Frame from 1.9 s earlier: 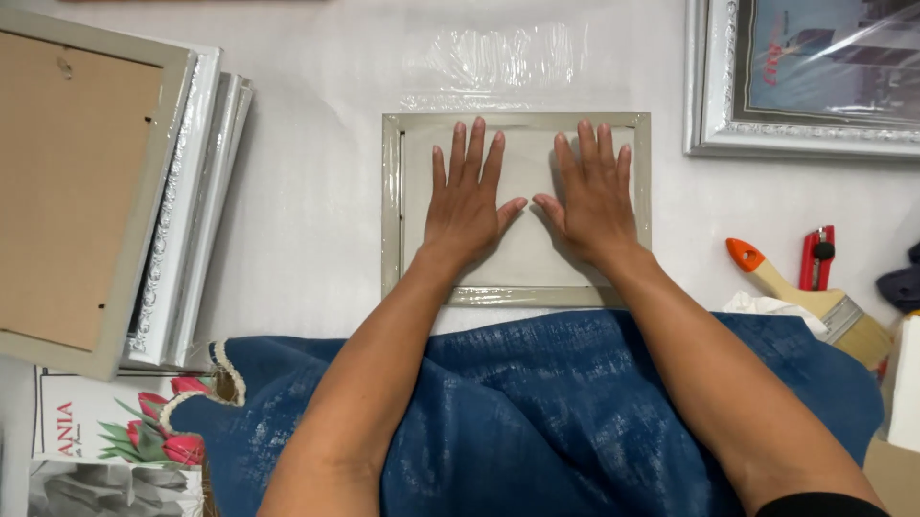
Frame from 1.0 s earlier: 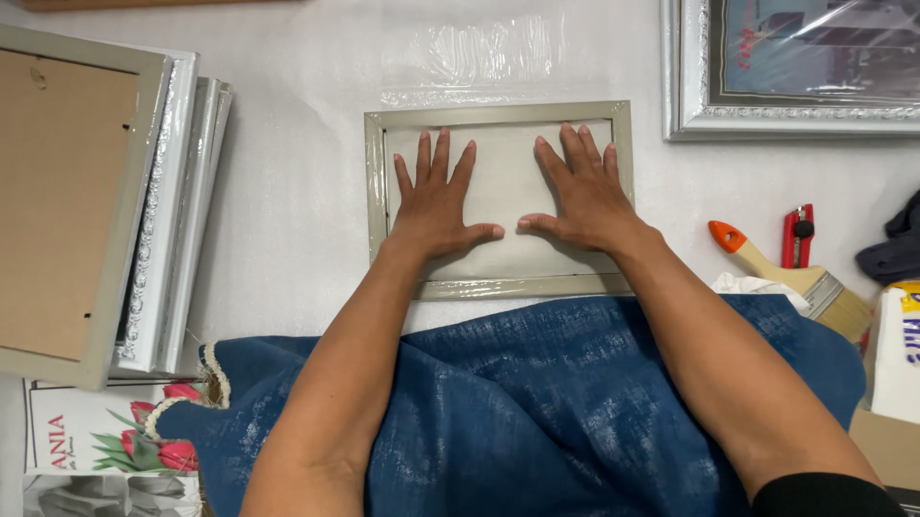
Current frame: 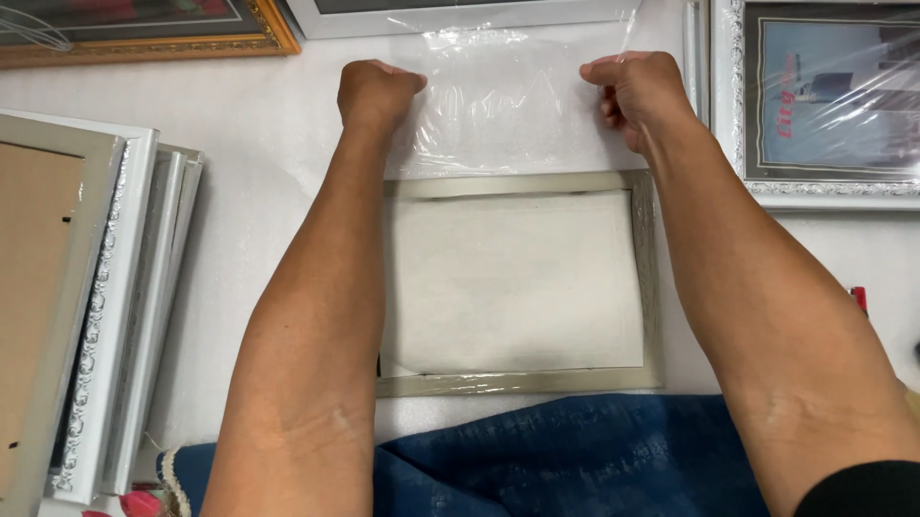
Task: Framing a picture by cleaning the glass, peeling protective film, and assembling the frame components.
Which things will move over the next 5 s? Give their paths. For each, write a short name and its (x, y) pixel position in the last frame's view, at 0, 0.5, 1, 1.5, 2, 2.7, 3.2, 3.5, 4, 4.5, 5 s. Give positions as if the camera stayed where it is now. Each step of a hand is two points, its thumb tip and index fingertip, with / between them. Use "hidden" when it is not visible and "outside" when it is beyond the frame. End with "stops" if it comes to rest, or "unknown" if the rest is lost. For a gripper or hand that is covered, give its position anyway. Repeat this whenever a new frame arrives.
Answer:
clear plastic film: (510, 93) (513, 90) (518, 251) (516, 279) (514, 282) (515, 271) (520, 264) (522, 264) (518, 270) (522, 269) (530, 306)
left hand: (415, 83)/(409, 90) (376, 63)/(326, 5) (372, 302)/(374, 291) (391, 338)/(399, 336) (394, 343)/(398, 350) (409, 352)/(407, 364) (413, 349)/(413, 363) (414, 349)/(413, 360) (408, 354)/(409, 363) (427, 358)/(441, 324) (421, 357)/(417, 368)
right hand: (590, 70)/(590, 74) (672, 80)/(678, 75) (694, 263)/(680, 254) (661, 334)/(655, 322) (646, 349)/(643, 341) (630, 372)/(638, 348) (634, 359)/(642, 347) (637, 363)/(646, 352) (634, 369)/(643, 353) (617, 381)/(601, 332) (718, 383)/(713, 353)

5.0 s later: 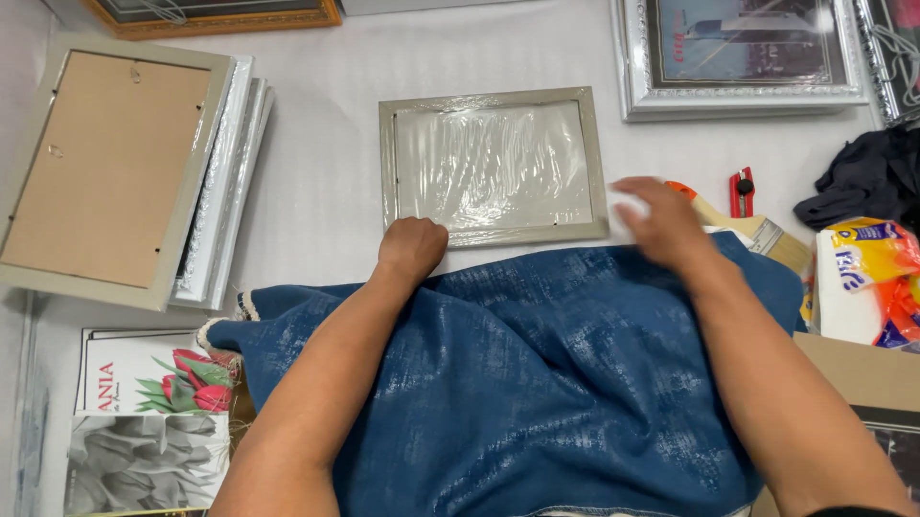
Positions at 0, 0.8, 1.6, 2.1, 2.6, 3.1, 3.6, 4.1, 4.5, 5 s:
brown backing board with hangers: (865, 373) (865, 373) outside (895, 191) (518, 76) (483, 141) (483, 159) (482, 167) (480, 172) (482, 178)
city print with black border: (888, 438) outside outside outside hidden hidden hidden hidden hidden hidden
left hand: (427, 234)/(424, 247) (756, 293)/(753, 283) (884, 345)/(870, 343) (743, 148)/(743, 153) (390, 116)/(388, 97) (387, 180)/(384, 172) (387, 190)/(386, 183) (391, 198)/(387, 193) (390, 205)/(387, 199) (391, 208)/(387, 205)
right hand: (621, 208)/(616, 190) (906, 446)/outside (886, 428)/outside outside (637, 111)/(638, 85) (580, 157)/(578, 140) (571, 175)/(569, 166) (569, 181)/(570, 173) (568, 186)/(569, 179) (568, 188)/(569, 181)

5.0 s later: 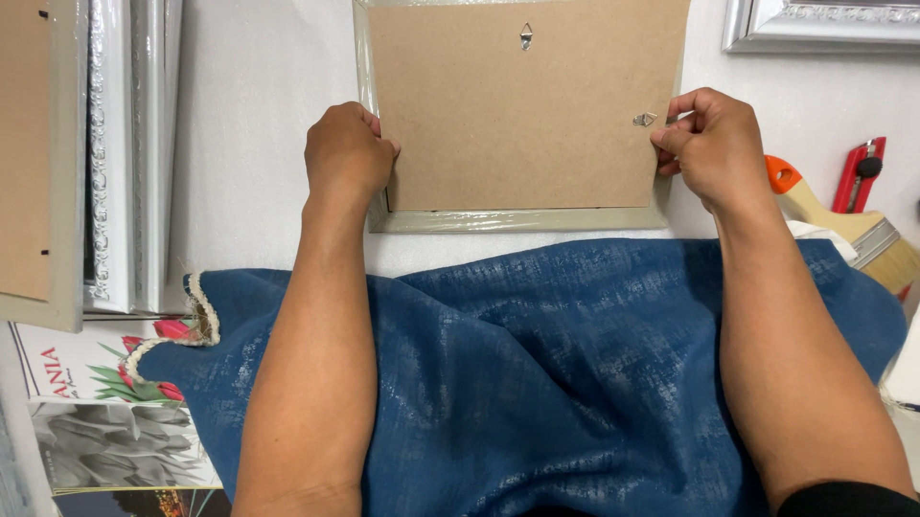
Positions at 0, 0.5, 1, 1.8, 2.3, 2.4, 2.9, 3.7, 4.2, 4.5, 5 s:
silver picture frame with beige back: (517, 118) (515, 118) (514, 117) (516, 123) (519, 124) (519, 120) (511, 119) (517, 129) (512, 153) (497, 174) (480, 257)
brown backing board with hangers: (525, 103) (519, 112) (517, 113) (515, 123) (512, 123) (511, 120) (506, 119) (523, 118) (518, 117) (516, 120) (515, 103)
left hand: (386, 148)/(380, 144) (386, 154)/(378, 152) (377, 158)/(371, 154) (380, 147)/(370, 161) (377, 145)/(370, 160) (371, 147)/(369, 161) (373, 158)/(368, 162) (387, 161)/(383, 161) (386, 159)/(375, 153) (388, 162)/(372, 161) (401, 155)/(383, 139)
right hand: (658, 130)/(661, 117) (655, 134)/(657, 138) (651, 138)/(658, 140) (651, 132)/(654, 149) (647, 134)/(651, 151) (643, 136)/(650, 150) (634, 141)/(649, 149) (647, 136)/(654, 149) (616, 166)/(637, 163) (605, 219)/(599, 215) (638, 194)/(639, 192)

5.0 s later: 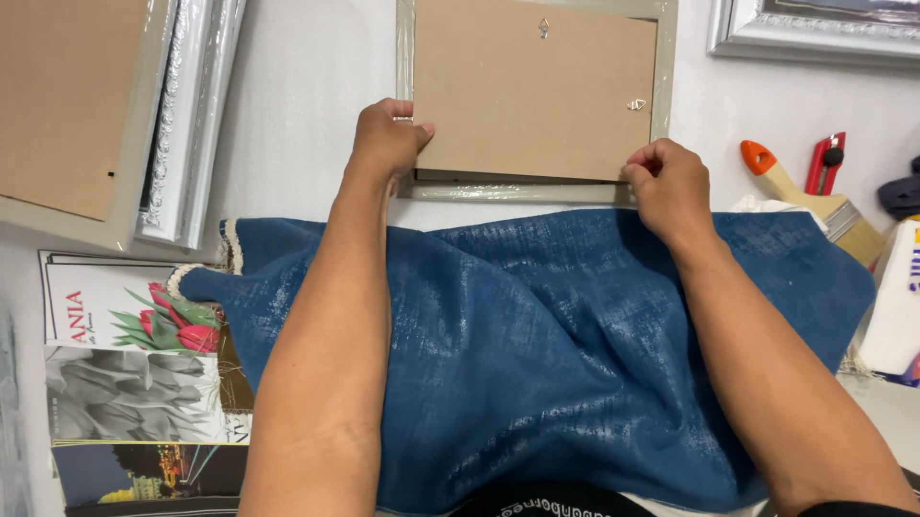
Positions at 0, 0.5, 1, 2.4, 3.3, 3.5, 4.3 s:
silver picture frame with beige back: (529, 95) (529, 95) (529, 95) (529, 95) (541, 112) (535, 112) (530, 116)
brown backing board with hangers: (532, 90) (556, 50) (553, 40) (540, 93) (533, 106) stops
left hand: (434, 130)/(417, 119) (414, 96)/(407, 76) (416, 91)/(411, 73) (419, 144)/(411, 134) (410, 148)/(409, 145) (410, 146)/(407, 145) (409, 147)/(412, 151)
right hand: (631, 171)/(632, 170) (608, 192)/(607, 192) (646, 126)/(653, 133) (652, 145)/(661, 143) (651, 140)/(660, 146) stops

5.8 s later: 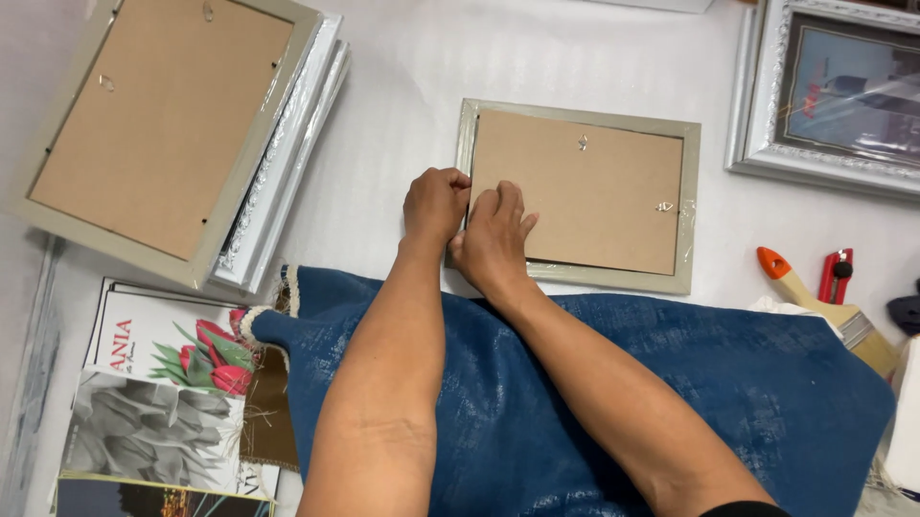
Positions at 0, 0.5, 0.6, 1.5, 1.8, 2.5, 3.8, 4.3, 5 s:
left hand: (467, 195)/(468, 189) (466, 192)/(466, 191) (466, 191)/(466, 189) (470, 193)/(469, 190) (470, 192)/(470, 189) (477, 204)/(448, 182) (520, 123)/(516, 123) (519, 133)/(518, 123) (460, 179)/(455, 180)
right hand: (462, 240)/(482, 212) (463, 240)/(482, 211) (466, 239)/(483, 208) (469, 238)/(487, 197) (472, 236)/(487, 196) (606, 206)/(636, 175) (642, 141)/(642, 142) (643, 151)/(640, 146) (677, 204)/(676, 206)

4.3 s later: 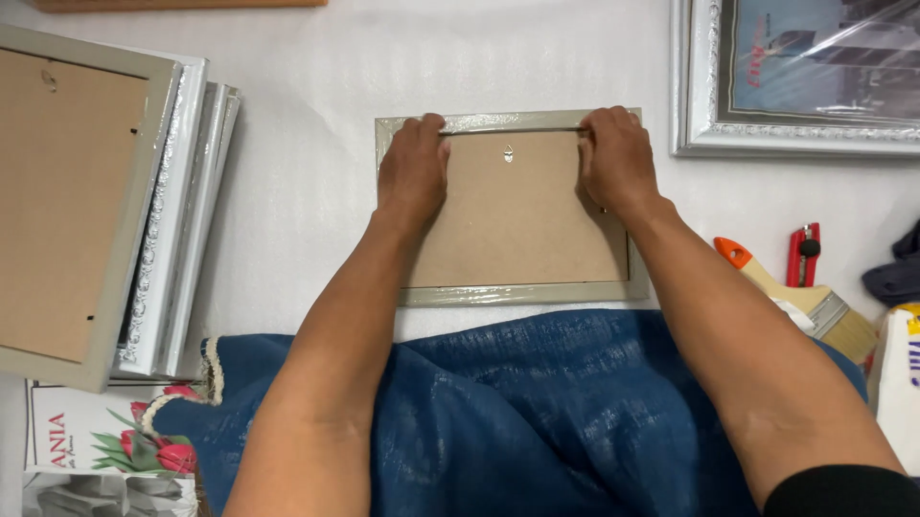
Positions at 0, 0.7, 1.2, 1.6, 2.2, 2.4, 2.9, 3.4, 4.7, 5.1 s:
silver picture frame with beige back: (512, 207) (507, 197) (518, 194) (525, 209) (517, 213) (517, 207) (532, 212) (298, 229) (507, 214) (512, 214)
paintbrush with orange-tipped handle: (796, 299) (796, 299) (796, 299) (796, 299) (796, 299) (796, 299) (796, 299) (796, 299) (801, 239) (450, 147)
crumpled white tissue: (791, 312) (791, 312) (791, 312) (791, 312) (791, 312) (791, 312) (791, 312) (791, 312) (743, 280) (632, 211)
left hand: (442, 143)/(440, 131) (389, 202)/(384, 204) (451, 270)/(442, 259) (442, 262)/(441, 256) (570, 293)/(542, 211) (573, 287)/(550, 218) (707, 162)/(601, 174) (226, 122)/(236, 96) (376, 198)/(390, 205) (385, 195)/(399, 192)
right hand: (587, 140)/(584, 135) (631, 197)/(630, 199) (597, 258)/(597, 259) (602, 272)/(603, 275) (608, 239)/(655, 225) (607, 235)/(658, 223) (673, 224)/(677, 195) (404, 277)/(405, 188) (764, 208)/(812, 195) (480, 104)/(471, 124)

